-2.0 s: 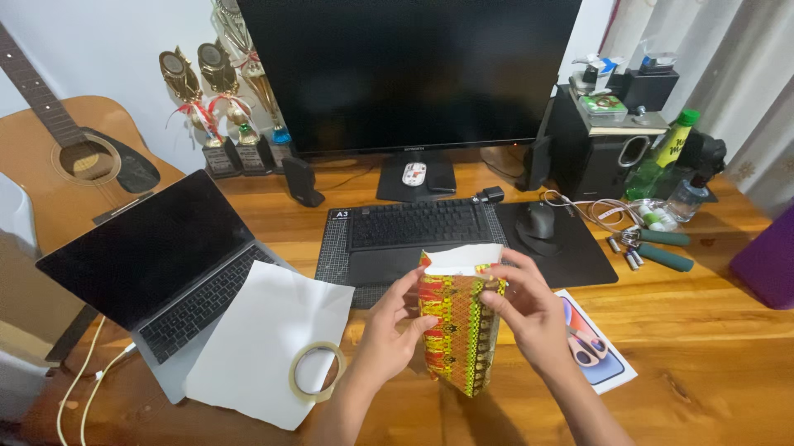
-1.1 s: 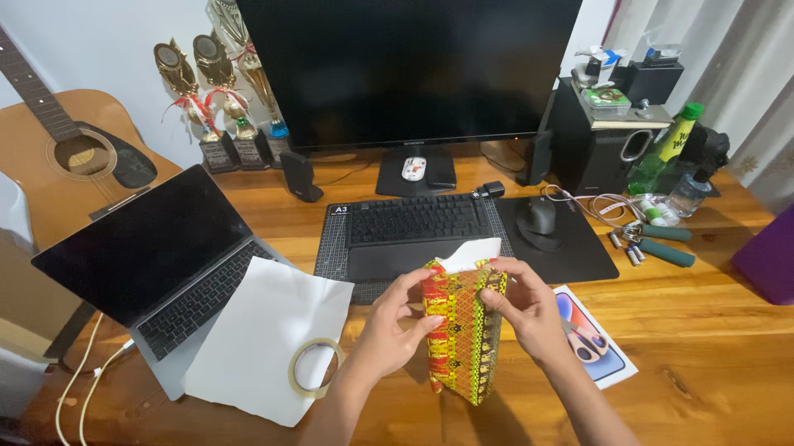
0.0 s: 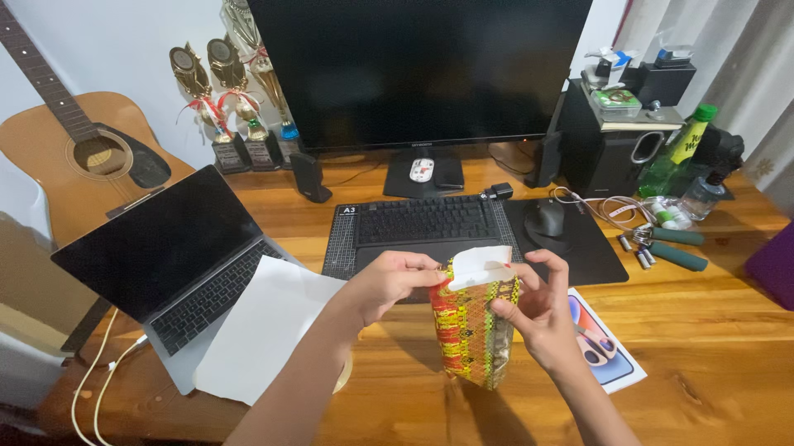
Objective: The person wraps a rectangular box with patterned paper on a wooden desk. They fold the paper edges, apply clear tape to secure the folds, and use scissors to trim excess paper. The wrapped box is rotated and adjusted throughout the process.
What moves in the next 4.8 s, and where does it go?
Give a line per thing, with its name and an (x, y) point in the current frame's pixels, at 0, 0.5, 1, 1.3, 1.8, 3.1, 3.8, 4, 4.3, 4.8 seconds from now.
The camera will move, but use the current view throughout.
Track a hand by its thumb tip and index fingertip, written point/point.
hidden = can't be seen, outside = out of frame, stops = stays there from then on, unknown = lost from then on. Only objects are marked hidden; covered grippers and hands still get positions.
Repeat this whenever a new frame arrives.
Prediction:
left hand: (442, 275)/(449, 278) (447, 261)/(457, 267) (458, 248)/(455, 255) (460, 253)/(462, 251) (457, 273)/(447, 246) (467, 277)/(458, 267) (455, 256)/(456, 243) (460, 256)/(461, 245) (461, 254)/(460, 254) (458, 283)/(447, 235)
right hand: (492, 304)/(526, 257) (497, 300)/(532, 253) (495, 297)/(533, 251) (496, 298)/(534, 252) (505, 290)/(547, 246) (498, 289)/(538, 246) (496, 290)/(535, 249) (495, 293)/(533, 250) (494, 294)/(532, 250) (502, 286)/(539, 250)

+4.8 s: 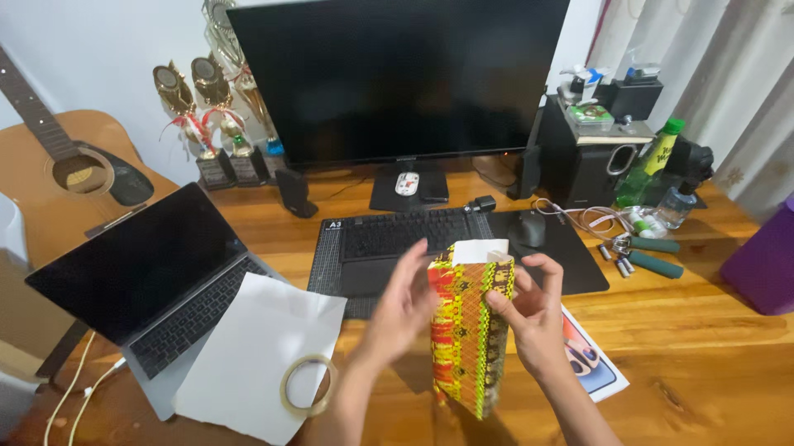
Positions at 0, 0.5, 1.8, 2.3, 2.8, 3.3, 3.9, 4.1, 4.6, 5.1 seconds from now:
box wrapped in patterned paper: (468, 330) (459, 334) (452, 333) (451, 337) (450, 338) (450, 330) (447, 327) (455, 328) (458, 333) (462, 335)
left hand: (443, 294)/(431, 246) (453, 307)/(437, 269) (450, 305)/(434, 265) (450, 311)/(437, 272) (453, 323)/(441, 282) (452, 325)/(436, 282) (453, 320)/(439, 278) (447, 314)/(433, 272) (448, 318)/(434, 272) (452, 327)/(441, 278)
right hand: (487, 296)/(521, 258) (482, 291)/(485, 264) (486, 277)/(486, 269) (481, 273)/(479, 271) (480, 280)/(476, 277) (475, 302)/(483, 274) (454, 301)/(464, 277) (491, 284)/(512, 222) (495, 302)/(499, 266) (513, 281)/(497, 281)

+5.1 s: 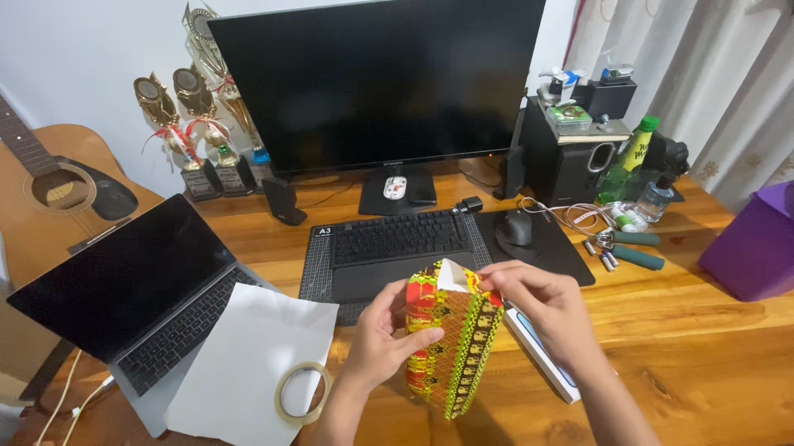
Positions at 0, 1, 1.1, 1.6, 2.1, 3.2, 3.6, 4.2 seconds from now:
box wrapped in patterned paper: (450, 338) (447, 328) (446, 327) (439, 329) (441, 333) (443, 325) (451, 352) (459, 362)
left hand: (440, 331)/(428, 283) (441, 336)/(432, 289) (440, 334)/(429, 288) (438, 326)/(428, 284) (439, 330)/(427, 287) (436, 321)/(421, 273) (441, 332)/(423, 280) (419, 292)/(429, 285)
right hand: (497, 282)/(482, 283) (479, 284)/(472, 282) (476, 284)/(469, 282) (464, 274)/(459, 272) (463, 265)/(455, 266) (487, 321)/(492, 251) (472, 320)/(465, 288) (476, 323)/(467, 294)

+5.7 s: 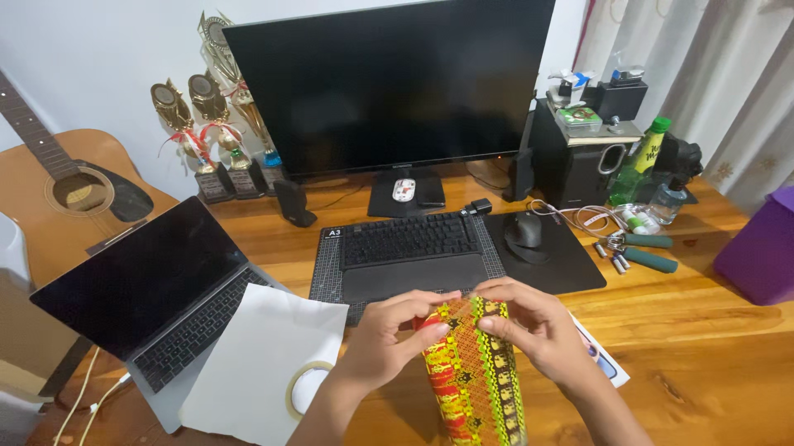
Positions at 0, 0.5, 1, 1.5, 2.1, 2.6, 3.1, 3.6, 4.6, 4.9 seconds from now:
box wrapped in patterned paper: (475, 372) (483, 353) (472, 291) (476, 296) (441, 336) (467, 349) (471, 356) (484, 367) (455, 302) (473, 293)
left hand: (442, 329)/(446, 309) (405, 315)/(406, 306) (417, 343)/(418, 337) (418, 324)/(413, 317) (420, 333)/(439, 317) (438, 348)/(452, 349) (471, 360)/(491, 335) (473, 383)/(489, 355) (390, 325)/(405, 315) (397, 343)/(410, 327)
right hand: (485, 324)/(477, 304) (484, 273)/(472, 267) (443, 326)/(477, 303) (478, 313)/(484, 303) (459, 316)/(443, 324) (464, 323)/(452, 334) (461, 323)/(446, 336) (467, 329)/(451, 338) (469, 320)/(504, 304) (448, 344)/(518, 305)

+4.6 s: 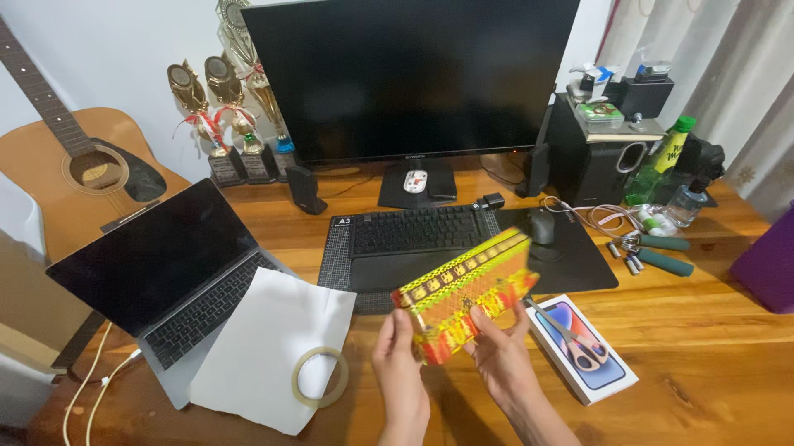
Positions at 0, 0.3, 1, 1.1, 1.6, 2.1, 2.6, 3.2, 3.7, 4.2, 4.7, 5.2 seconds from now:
box wrapped in patterned paper: (465, 295) (483, 287) (456, 322) (455, 319) (461, 333) (466, 341) (456, 325) (443, 318) (443, 346) (447, 363) (435, 364) (448, 361)
left hand: (398, 315)/(414, 305) (404, 333)/(417, 318) (371, 319)/(384, 312) (369, 316)/(380, 309) (370, 324)/(382, 314) (372, 318)/(385, 308) (377, 314)/(392, 310) (408, 296)/(408, 272) (421, 299)/(427, 283) (424, 295)/(440, 290) (422, 298)/(438, 291) (435, 306)/(446, 297)
right hand: (478, 314)/(514, 300) (457, 337)/(530, 301) (533, 290)/(540, 285) (527, 298)/(530, 305) (525, 335)/(523, 333) (523, 342)/(515, 328) (471, 346)/(481, 302) (450, 345)/(453, 311) (464, 341)/(473, 286) (459, 350)/(454, 304) (453, 343)/(465, 290) (466, 347)/(461, 303)

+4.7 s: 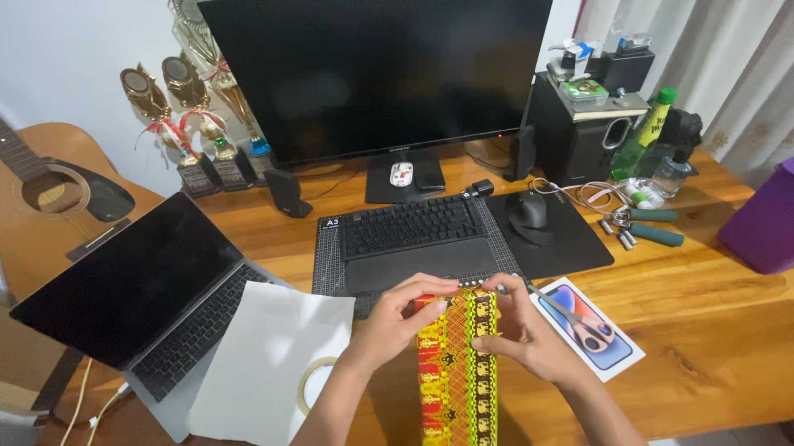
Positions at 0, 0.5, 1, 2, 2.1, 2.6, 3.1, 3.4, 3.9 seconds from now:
box wrapped in patterned paper: (457, 369) (470, 361) (485, 355) (482, 378) (481, 374) (474, 358) (487, 367) stops
roll of clear tape: (324, 388) (324, 388) (324, 388) (324, 388) (324, 388) (324, 388) (322, 383) (363, 344) (398, 325)
left hand: (438, 302)/(453, 293) (450, 307)/(461, 297) (463, 314)/(468, 306) (429, 333)/(427, 327) (425, 338)/(421, 331) (409, 350)/(399, 330) (341, 401)/(337, 395) (380, 373)/(371, 365) (418, 355)/(409, 347)
right hand: (472, 345)/(479, 288) (485, 346)/(474, 301) (492, 348)/(484, 301) (458, 342)/(433, 308) (455, 341)/(431, 308) (448, 332)/(437, 305) (418, 343)/(406, 330) (409, 322)/(399, 313) (433, 311)/(419, 307)

